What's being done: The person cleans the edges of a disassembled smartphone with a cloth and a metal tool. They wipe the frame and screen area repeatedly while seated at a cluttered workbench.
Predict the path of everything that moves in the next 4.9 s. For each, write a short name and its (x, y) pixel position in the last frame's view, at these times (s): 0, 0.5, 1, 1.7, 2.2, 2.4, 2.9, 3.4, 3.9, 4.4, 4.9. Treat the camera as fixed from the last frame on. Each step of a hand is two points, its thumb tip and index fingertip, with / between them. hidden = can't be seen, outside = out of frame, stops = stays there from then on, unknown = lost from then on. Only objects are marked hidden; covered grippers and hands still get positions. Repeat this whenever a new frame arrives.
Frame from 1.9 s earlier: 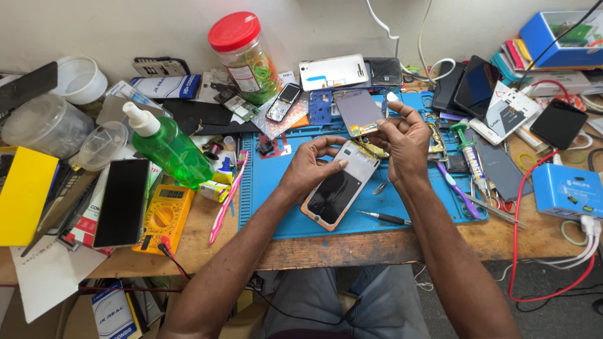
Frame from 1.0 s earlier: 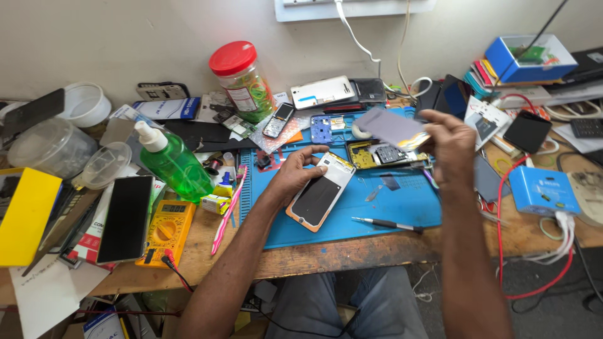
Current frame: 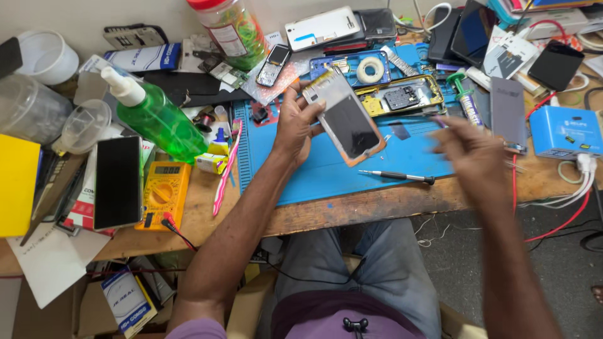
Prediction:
orange-edged silver phone frame: (343, 117) (343, 126) (329, 153) (369, 148) (344, 165) (341, 167) (339, 162) stops
black and silver craft knife: (397, 176) (397, 176) (402, 158) (416, 156) (427, 154) (427, 154) (423, 144) (418, 140) (408, 138) (399, 137) (424, 137)
left hand: (324, 101)/(312, 81) (326, 145)/(334, 123) (328, 173)/(328, 153) (317, 162)/(316, 140) (294, 143)/(294, 125) (312, 190)/(295, 132) (312, 191)/(293, 131) (311, 190)/(294, 134) stops
right hand: (438, 134)/(441, 114) (354, 79)/(354, 44) (414, 164)/(401, 157) (384, 189)/(393, 127) (375, 191)/(362, 140) (374, 193)/(360, 142) (411, 145)/(413, 130) (427, 137)/(423, 123) (390, 150)/(378, 143) (399, 141)/(406, 136) (420, 148)/(421, 142)

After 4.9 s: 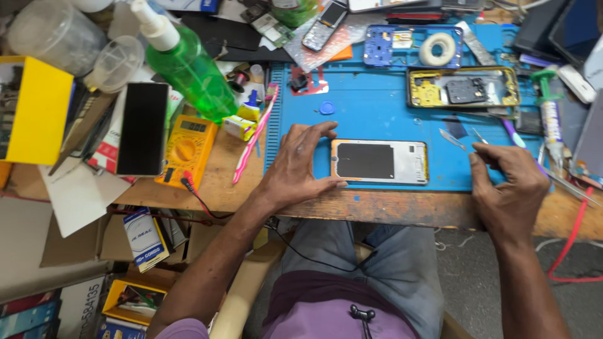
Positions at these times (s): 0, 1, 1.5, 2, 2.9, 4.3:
grey phone display panel: (592, 141) (592, 141) (592, 141) (592, 141) (584, 121) outside
black and silver craft knife: (488, 147) (488, 149) (513, 156) stops
left hand: (342, 186)/(333, 122) (406, 179)/(396, 140) (347, 174)/(340, 117) (336, 174)/(332, 123) stops
right hand: (476, 157)/(480, 151) (463, 149)/(465, 136) (557, 153)/(560, 135) (529, 145)/(535, 130) outside (574, 197)/(572, 184)

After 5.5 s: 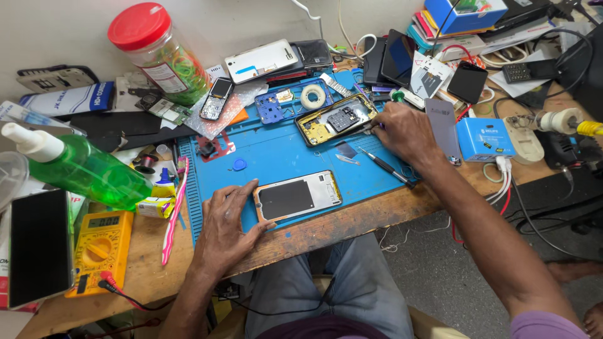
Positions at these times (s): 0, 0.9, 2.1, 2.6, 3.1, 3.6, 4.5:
orange-edged silver phone frame: (298, 197) (299, 195) (297, 197) (319, 193) (330, 189) stops
crumpled white cloth: hidden hidden (379, 139) (370, 163) (377, 160) stops
thin yellow tape strip: (335, 186) (335, 186) (335, 186) (335, 186) (335, 186) (335, 178) (340, 174)
left hand: (270, 227)/(253, 182) (274, 225)/(256, 180) (276, 228)/(257, 182) (323, 215)/(323, 173) (332, 207)/(328, 168) (333, 210)/(327, 174) (331, 212)/(326, 175)
right hand: (375, 131)/(376, 125) (376, 124)/(382, 126) (390, 139)/(398, 140) (392, 169)/(394, 164) (365, 194)/(363, 188) (356, 197)/(364, 195) (361, 176)/(366, 174)

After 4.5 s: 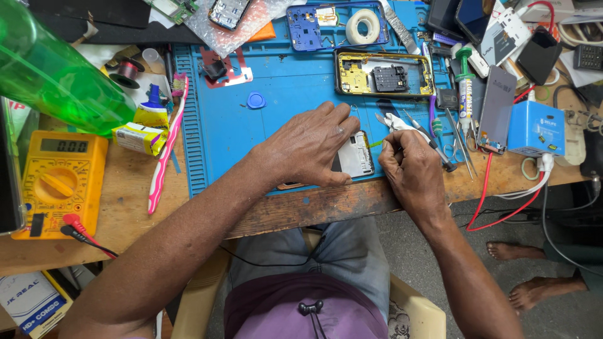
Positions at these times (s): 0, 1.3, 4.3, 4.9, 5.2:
orange-edged silver phone frame: (343, 158) (338, 164) (317, 171) stops
thin yellow tape strip: (375, 144) (472, 217) hidden outside outside
left hand: (341, 182)/(344, 136) (360, 151)/(366, 112) outside (240, 31)/(271, 6) (243, 32)/(273, 9)
right hand: (383, 145)/(390, 143) (468, 229)/(460, 227) outside outside outside

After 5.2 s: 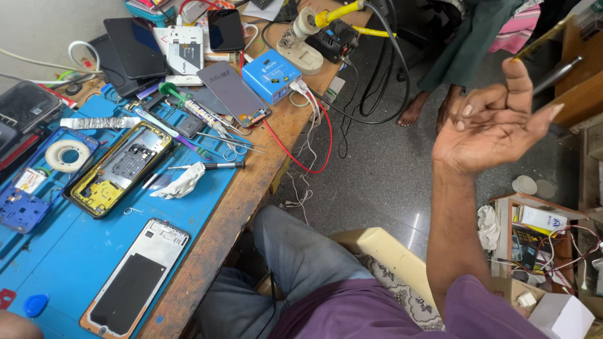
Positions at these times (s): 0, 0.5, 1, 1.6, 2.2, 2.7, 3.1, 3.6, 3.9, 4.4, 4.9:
orange-edged silver phone frame: (136, 279) (136, 279) (136, 279) (136, 279) (133, 268) (151, 251) stops
metal tweezers: (231, 142) (231, 142) (231, 142) (231, 142) (255, 129) (209, 194) (198, 225) (195, 226) stops
thin yellow tape strip: (539, 41) (540, 64) hidden hidden (310, 269) stops
left hand: outside outside outside outside (167, 258)/(125, 224) (181, 260)/(158, 223) (182, 262)/(157, 222) (184, 264)/(158, 223) stops
right hand: (557, 116)/(503, 67) (581, 139)/(525, 71) (389, 137)/(386, 156) (324, 179)/(317, 169) (272, 137)/(257, 114) (195, 208)/(190, 195) (184, 222)/(175, 211) (181, 221)/(171, 212) stops

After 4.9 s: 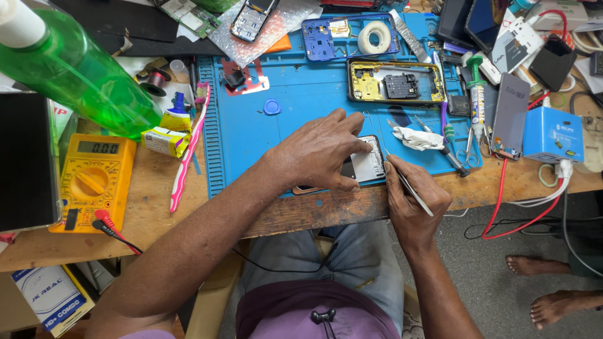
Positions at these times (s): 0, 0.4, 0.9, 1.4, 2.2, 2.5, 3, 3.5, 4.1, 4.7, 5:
orange-edged silver phone frame: (350, 163) (353, 164) (354, 163) (352, 164) (349, 164) (348, 164) (339, 163) (327, 162) stops
metal tweezers: (410, 188) (408, 183) (410, 176) (417, 164) (415, 146) (410, 145) (411, 147) (390, 142) (378, 145) (371, 141) (379, 137)
left hand: (349, 194)/(366, 151) (350, 187)/(361, 153) (346, 187)/(347, 160) (347, 188)/(353, 159) (346, 191)/(357, 155) (346, 191)/(359, 153) (334, 199)/(355, 145) (309, 203)/(300, 152) (307, 206)/(300, 152) (308, 200)/(299, 151) (295, 211)/(277, 159)
right hand: (388, 165)/(394, 154) (384, 161)/(389, 149) (381, 153)/(385, 142) (382, 146)/(386, 135) (380, 141)/(381, 131) (375, 142)/(375, 131) (378, 139)/(381, 129) (357, 141)/(359, 132) (345, 145)/(345, 136) (332, 146)/(333, 135) (336, 144)/(337, 135)

